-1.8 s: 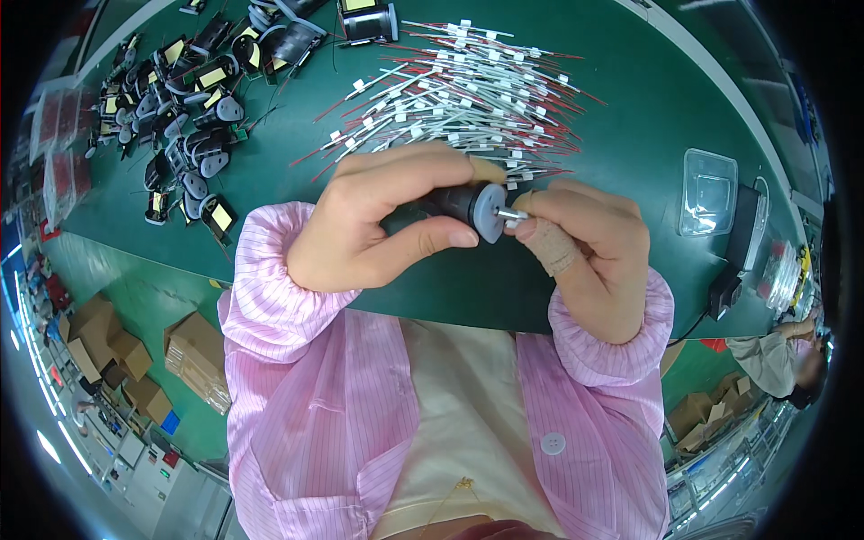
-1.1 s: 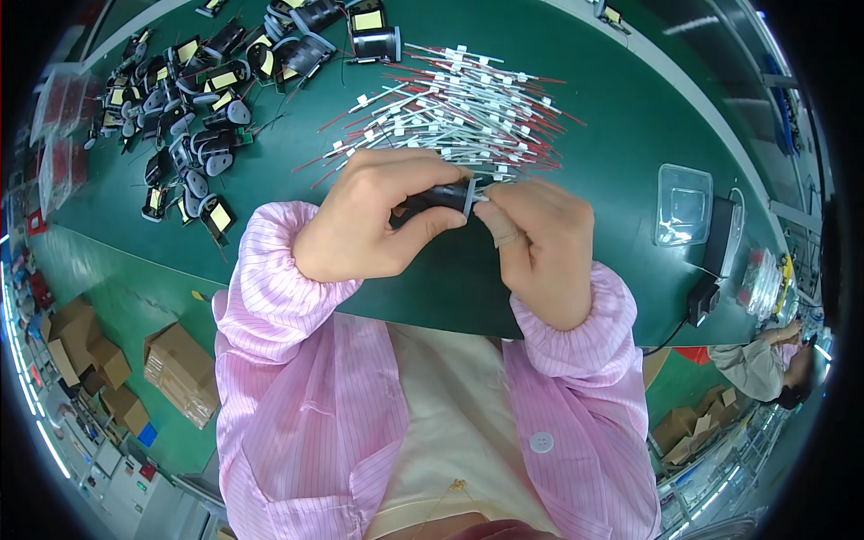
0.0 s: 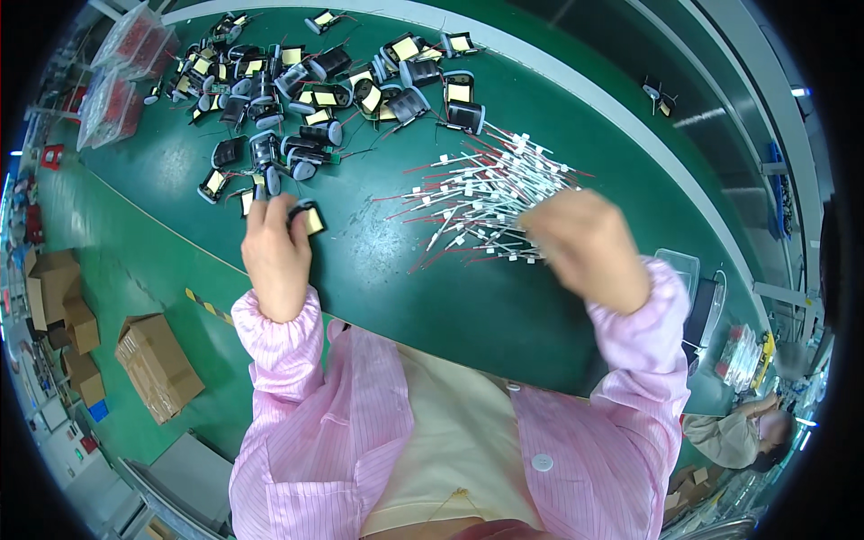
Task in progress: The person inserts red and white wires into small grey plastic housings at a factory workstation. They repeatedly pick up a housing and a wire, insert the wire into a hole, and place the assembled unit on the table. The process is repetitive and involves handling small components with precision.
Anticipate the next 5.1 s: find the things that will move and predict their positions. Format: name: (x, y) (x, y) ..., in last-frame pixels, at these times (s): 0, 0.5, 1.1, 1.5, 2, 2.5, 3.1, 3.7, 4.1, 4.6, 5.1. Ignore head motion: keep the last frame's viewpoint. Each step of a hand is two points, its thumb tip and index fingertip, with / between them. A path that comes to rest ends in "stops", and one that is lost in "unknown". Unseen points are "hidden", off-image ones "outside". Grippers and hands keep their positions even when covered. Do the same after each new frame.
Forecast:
black housing with grey end cap: (309, 219) (305, 277) (489, 240) (472, 247) (468, 257) (469, 244) (493, 241) (487, 244) (509, 241) (517, 257) (514, 259)
red and white wire: hidden (419, 252) (521, 265) (518, 255) (521, 253) (554, 247) (566, 274) (598, 253) (591, 259) (588, 291) (578, 297)
left hand: (295, 217)/(291, 204) (298, 265)/(276, 248) (486, 228)/(506, 237) (509, 267)/(504, 271) (502, 269)/(503, 274) (504, 258)/(518, 261) (509, 274)/(524, 270) (494, 251)/(520, 223) (508, 261)/(526, 177) (515, 276)/(535, 173) (507, 282)/(535, 176)
right hand: (547, 237)/(530, 224) (438, 252)/(437, 245) (525, 274)/(537, 263) (530, 275)/(535, 257) (522, 283)/(530, 265) (570, 246)/(604, 215) (528, 275)/(536, 268) (565, 252)/(567, 244) (557, 256)/(558, 249) (546, 279)/(560, 273) (540, 280)/(559, 275)

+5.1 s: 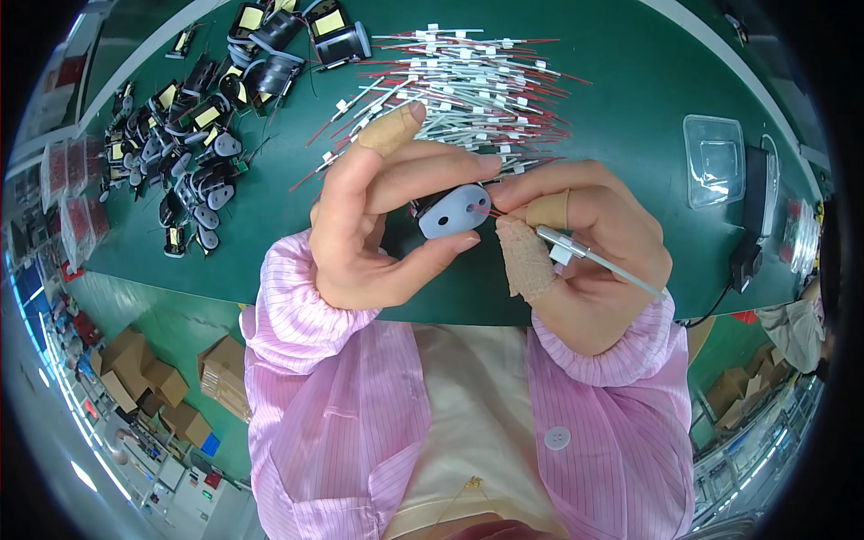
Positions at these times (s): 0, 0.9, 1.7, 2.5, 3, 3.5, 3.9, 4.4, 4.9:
black housing with grey end cap: (450, 211) (451, 212) (455, 214) (456, 219) (453, 194) (415, 211) (416, 216) (436, 179) (460, 214)
red and white wire: (563, 243) (548, 248) (557, 243) (552, 250) (585, 240) (555, 228) (549, 227) (588, 195) (582, 236)
left hand: (461, 237)/(405, 89) (457, 234)/(417, 95) (465, 232)/(414, 98) (467, 237)/(420, 96) (450, 219)/(468, 152) (451, 224)/(462, 212) (452, 227)/(462, 210) (449, 210)/(459, 131) (471, 232)/(432, 88)
right hand: (497, 229)/(522, 217) (500, 226)/(513, 217) (507, 223)/(510, 208) (502, 228)/(514, 215) (524, 222)/(525, 211) (498, 237)/(504, 223) (500, 232)/(498, 222) (529, 199)/(533, 191) (528, 220)/(525, 215)

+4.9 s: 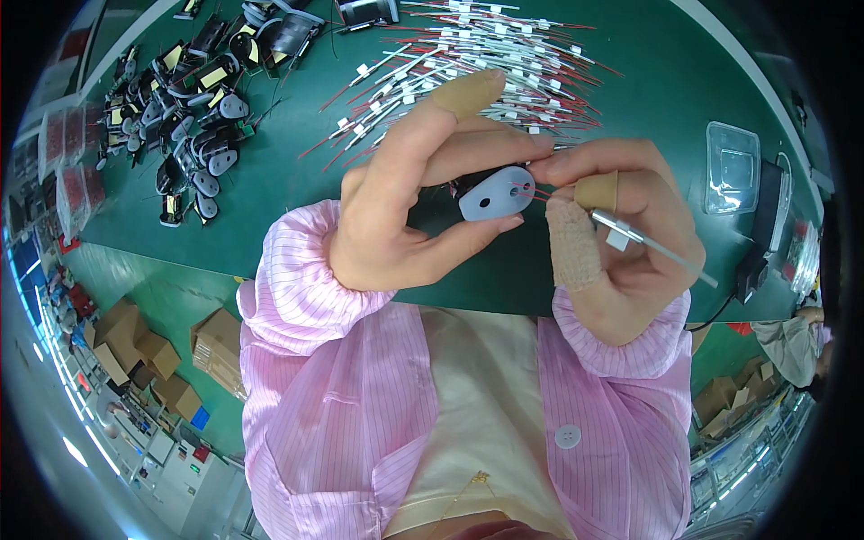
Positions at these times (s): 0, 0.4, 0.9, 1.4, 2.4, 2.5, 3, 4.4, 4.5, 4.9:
black housing with grey end cap: (493, 192) (496, 196) (506, 198) (501, 205) (450, 210) (444, 211) (459, 206) (471, 205) stops
red and white wire: (620, 228) (619, 245) (608, 247) (595, 246) (577, 251) (573, 250) (575, 250) (570, 268) (571, 269) (563, 270)
left hand: (496, 214)/(479, 51) (495, 218)/(450, 46) (499, 219)/(461, 53) (495, 217)/(480, 65) (495, 206)/(505, 97) (495, 208)/(501, 95) (498, 208)/(517, 95) (491, 213)/(515, 107) stops
right hand: (564, 205)/(563, 200) (562, 209)/(565, 212) (549, 211)/(562, 211) (548, 208)/(561, 208) (545, 206)/(557, 203) (544, 207)/(557, 207) (545, 209)/(558, 209) (536, 212)/(556, 211) stops

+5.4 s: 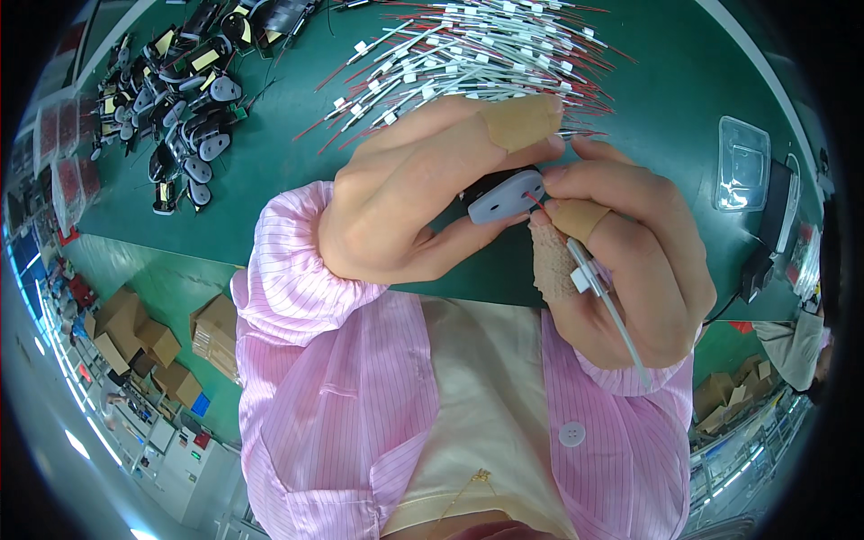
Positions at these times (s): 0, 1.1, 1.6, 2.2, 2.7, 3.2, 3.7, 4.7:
black housing with grey end cap: (502, 194) (387, 204) (274, 257) (242, 275) hidden hidden hidden hidden
black housing with grey end cap: hidden hidden hidden hidden hidden hidden (258, 198) (493, 205)
red and white wire: (586, 267) (440, 187) (379, 294) (361, 239) outside hidden hidden hidden
red and white wire: hidden hidden hidden hidden hidden hidden (415, 165) (553, 230)
bunch of black and grey housings: (190, 151) (190, 151) (190, 151) (190, 151) (205, 141) (273, 120) (284, 122) (284, 122)
left hand: (500, 198)/(535, 83) (506, 206)/(523, 136) (499, 233)/(514, 162) (500, 186)/(511, 113) (200, 163)/(150, 154) (240, 163)/(220, 130) (269, 179)/(241, 174) (482, 215)/(529, 157)
right hand: (541, 199)/(569, 204) (545, 182)/(556, 167) (558, 201)/(554, 201) (547, 152)/(544, 166) outside (471, 157)/(442, 146) (442, 166)/(418, 156) (551, 250)/(547, 203)

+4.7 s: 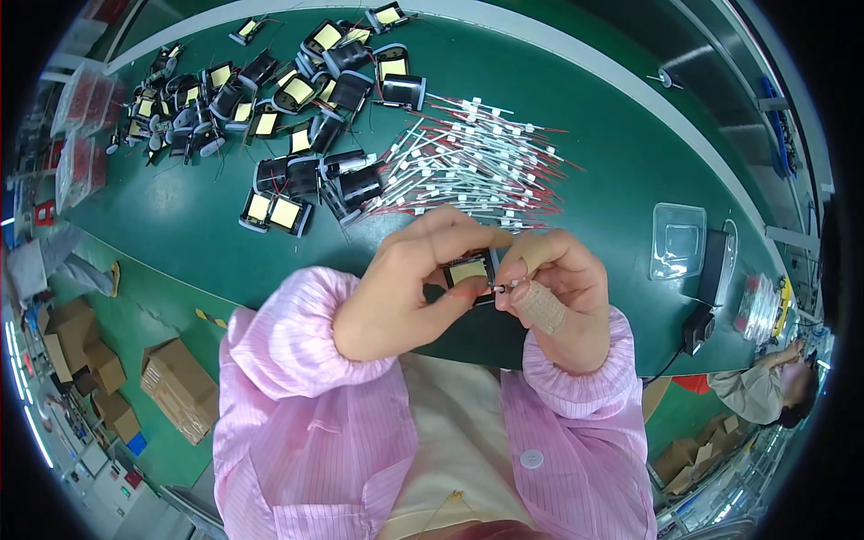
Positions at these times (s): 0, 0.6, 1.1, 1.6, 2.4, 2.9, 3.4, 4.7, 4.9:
black housing with grey end cap: (470, 275) (455, 220) (425, 242) (429, 247) (456, 227) (451, 234) (451, 234) (470, 248) (471, 249)
red and white wire: (512, 286) (491, 263) (492, 259) (491, 261) (543, 259) (559, 250) (577, 235) (553, 280) (545, 281)
left hand: (461, 283)/(497, 243) (445, 218)/(476, 214) (465, 273)/(462, 268) (460, 269)/(467, 265) (465, 265)/(482, 256) (468, 256)/(486, 249) (461, 233)/(479, 210) (479, 257)/(477, 225) unknown
right hand: (510, 299)/(508, 269) (494, 277)/(505, 257) (488, 267)/(507, 253) (496, 272)/(513, 256) (495, 272)/(502, 253) (512, 258)/(521, 248) (529, 240)/(535, 232) (504, 267)/(520, 258) (500, 265)/(516, 256)

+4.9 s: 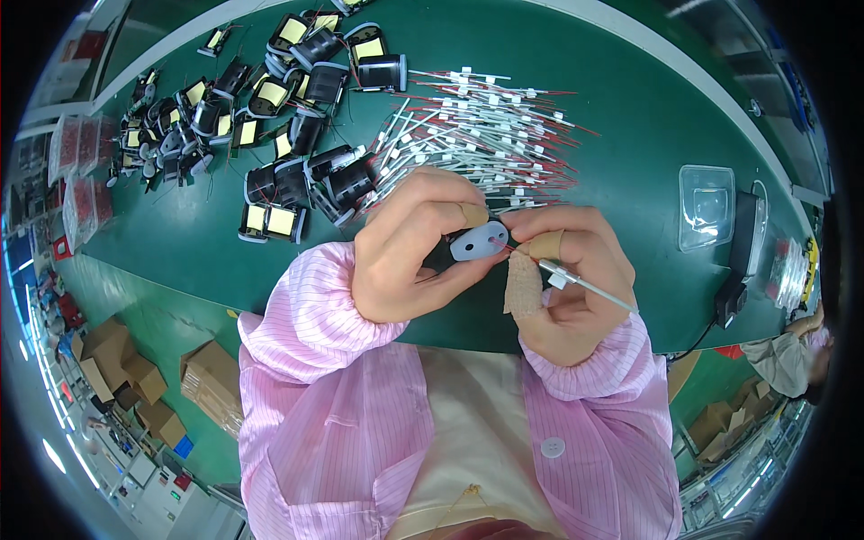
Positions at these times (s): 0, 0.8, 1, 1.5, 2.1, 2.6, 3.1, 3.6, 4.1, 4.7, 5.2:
black housing with grey end cap: (475, 241) (477, 246) (477, 246) (477, 246) (477, 249) (480, 246) (466, 239) (456, 217) (461, 219) (459, 223) (460, 216)
red and white wire: (560, 273) (552, 274) (549, 274) (549, 278) (550, 279) (534, 273) (504, 237) (502, 215) (505, 224) (501, 221) (502, 214)
right hand: (509, 256)/(526, 248) (511, 259)/(527, 248) (513, 258)/(529, 248) (510, 260)/(527, 253) (512, 258)/(529, 251) (506, 253)/(522, 245) (513, 248)/(521, 229) (519, 226)/(516, 209) (516, 231)/(511, 222) (510, 234)/(515, 223) (502, 220)/(508, 212)

